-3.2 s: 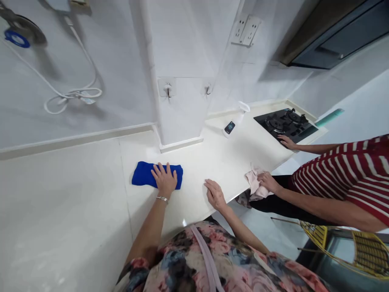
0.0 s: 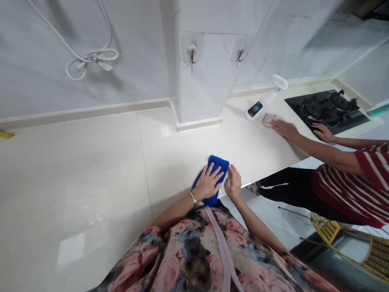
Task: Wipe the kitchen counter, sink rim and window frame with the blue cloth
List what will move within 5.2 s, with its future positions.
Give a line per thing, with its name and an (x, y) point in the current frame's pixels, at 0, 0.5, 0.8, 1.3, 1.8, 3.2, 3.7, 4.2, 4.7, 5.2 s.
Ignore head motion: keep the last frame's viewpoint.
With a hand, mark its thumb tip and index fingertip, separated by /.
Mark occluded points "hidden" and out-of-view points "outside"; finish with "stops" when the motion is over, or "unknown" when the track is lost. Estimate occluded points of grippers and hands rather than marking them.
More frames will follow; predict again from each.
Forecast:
blue cloth: (211, 179) (204, 169) (147, 172) (67, 239) (136, 224) (134, 204) (130, 203) (137, 200) (151, 192) (151, 191)
left hand: (221, 183)/(224, 172) (212, 172)/(213, 162) (153, 170)/(150, 161) (76, 227)/(58, 229) (150, 218)/(138, 207) (144, 202)/(136, 190) (141, 201)/(130, 190) (153, 197)/(139, 186) (163, 190)/(153, 179) (164, 189)/(153, 179)

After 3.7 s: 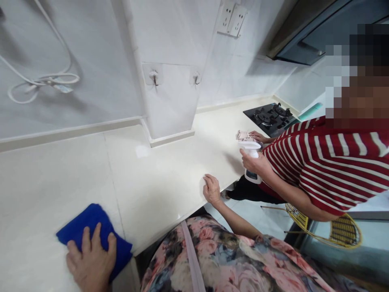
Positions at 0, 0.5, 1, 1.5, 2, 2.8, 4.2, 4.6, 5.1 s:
blue cloth: (94, 241) (105, 235) (123, 220) (123, 219) (123, 220) (183, 189) (118, 220) stops
left hand: (110, 235)/(96, 224) (126, 226)/(107, 216) (139, 214)/(126, 204) (139, 214)/(126, 204) (138, 214)/(125, 204) (193, 193)/(194, 180) (130, 217)/(122, 204) stops

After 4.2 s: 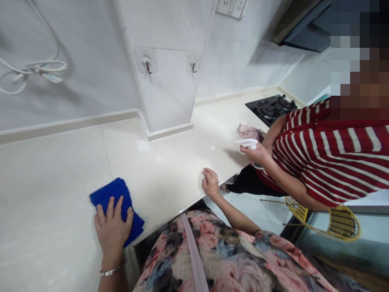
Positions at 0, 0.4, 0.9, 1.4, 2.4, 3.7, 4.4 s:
blue cloth: (117, 212) (117, 212) (117, 211) (117, 211) (148, 200) (166, 186) (183, 177)
left hand: (128, 209)/(120, 197) (128, 209)/(120, 196) (128, 209)/(120, 197) (129, 208)/(121, 197) (159, 199)/(154, 186) (113, 208)/(105, 197) (111, 211)/(105, 202)
right hand: (206, 179)/(202, 173) (206, 179)/(201, 173) (206, 180)/(201, 173) (206, 179)/(202, 173) (206, 180)/(202, 174) (175, 188)/(174, 172) (183, 183)/(180, 173)

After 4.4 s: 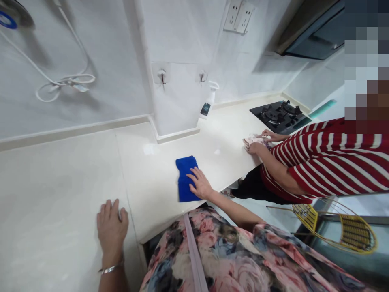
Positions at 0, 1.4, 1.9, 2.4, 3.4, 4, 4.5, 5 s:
blue cloth: (189, 178) hidden hidden (179, 184) (178, 187) (154, 176) (143, 156) (142, 135)

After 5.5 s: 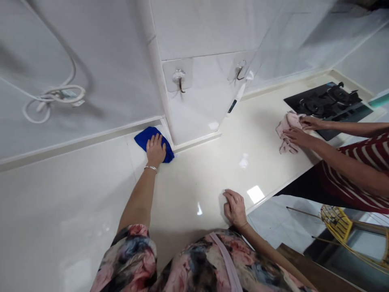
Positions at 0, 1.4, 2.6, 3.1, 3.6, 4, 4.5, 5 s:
blue cloth: (154, 144) (214, 155) (113, 208) (166, 237) (208, 193) (163, 230) outside outside
left hand: (164, 144)/(160, 136) (220, 157)/(220, 148) (123, 201)/(112, 194) (180, 231)/(170, 214) (219, 199)/(213, 183) (173, 235)/(168, 217) outside (13, 289)/outside

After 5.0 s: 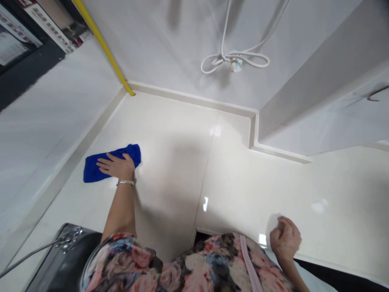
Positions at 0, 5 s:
blue cloth: (112, 163) (97, 197)
left hand: (124, 155)/(107, 156) (108, 190)/(90, 187)

